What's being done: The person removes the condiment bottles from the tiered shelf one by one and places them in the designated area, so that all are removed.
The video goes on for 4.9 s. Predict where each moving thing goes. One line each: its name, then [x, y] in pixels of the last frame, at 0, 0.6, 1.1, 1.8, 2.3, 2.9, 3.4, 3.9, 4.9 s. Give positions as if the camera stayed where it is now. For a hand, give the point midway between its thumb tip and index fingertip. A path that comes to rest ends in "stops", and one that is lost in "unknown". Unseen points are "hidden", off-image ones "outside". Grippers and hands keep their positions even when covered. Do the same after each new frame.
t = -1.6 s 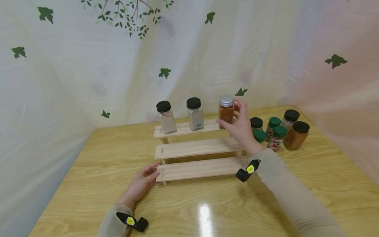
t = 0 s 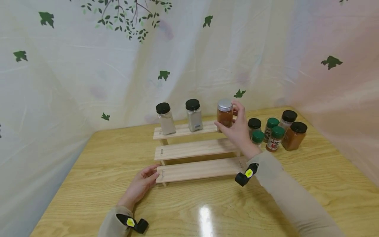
silver-lidded jar of orange spice: [224, 115] [225, 119] [229, 132] [247, 142] [261, 154] [264, 153] [264, 154] [263, 155] [264, 151]
right hand: [224, 112] [225, 118] [229, 131] [247, 141] [261, 153] [264, 151] [262, 153] [262, 154] [265, 147]

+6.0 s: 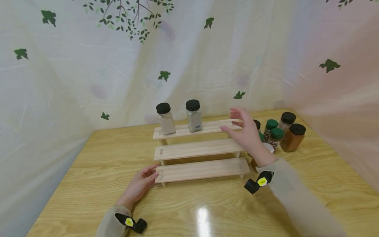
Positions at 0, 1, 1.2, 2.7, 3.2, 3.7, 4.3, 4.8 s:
black-lidded jar of grey spice: [194, 116] [194, 116] [194, 116] [194, 116] [195, 118] [204, 126] [225, 132] [254, 139]
right hand: [225, 118] [194, 114] [194, 114] [194, 115] [194, 117] [204, 125] [227, 133] [259, 139]

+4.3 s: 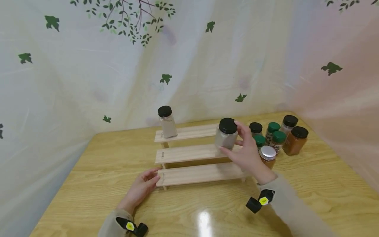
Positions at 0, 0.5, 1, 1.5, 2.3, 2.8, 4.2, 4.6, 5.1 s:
black-lidded jar of grey spice: [226, 135] [255, 142] [289, 142] [302, 145] [289, 155] [286, 157] stops
right hand: [228, 136] [261, 142] [296, 145] [306, 145] [292, 152] [290, 155] [291, 151] [299, 141] [285, 125]

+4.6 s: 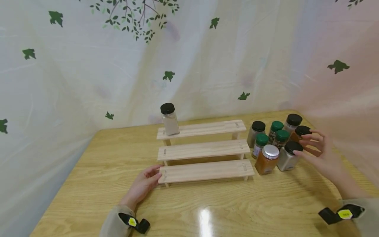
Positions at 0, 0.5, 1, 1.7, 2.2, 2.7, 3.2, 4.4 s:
right hand: [303, 141] [289, 124] [237, 110] [189, 114] [175, 117] [168, 118] [168, 118] [171, 124]

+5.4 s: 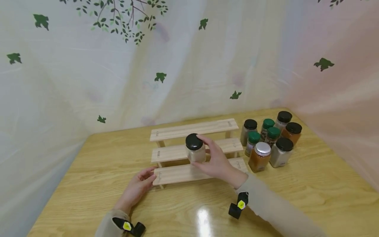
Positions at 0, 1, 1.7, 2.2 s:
black-lidded jar of cream powder: [196, 149] [308, 128] [303, 148] [302, 151]
right hand: [195, 150] [308, 126] [305, 145] [304, 148]

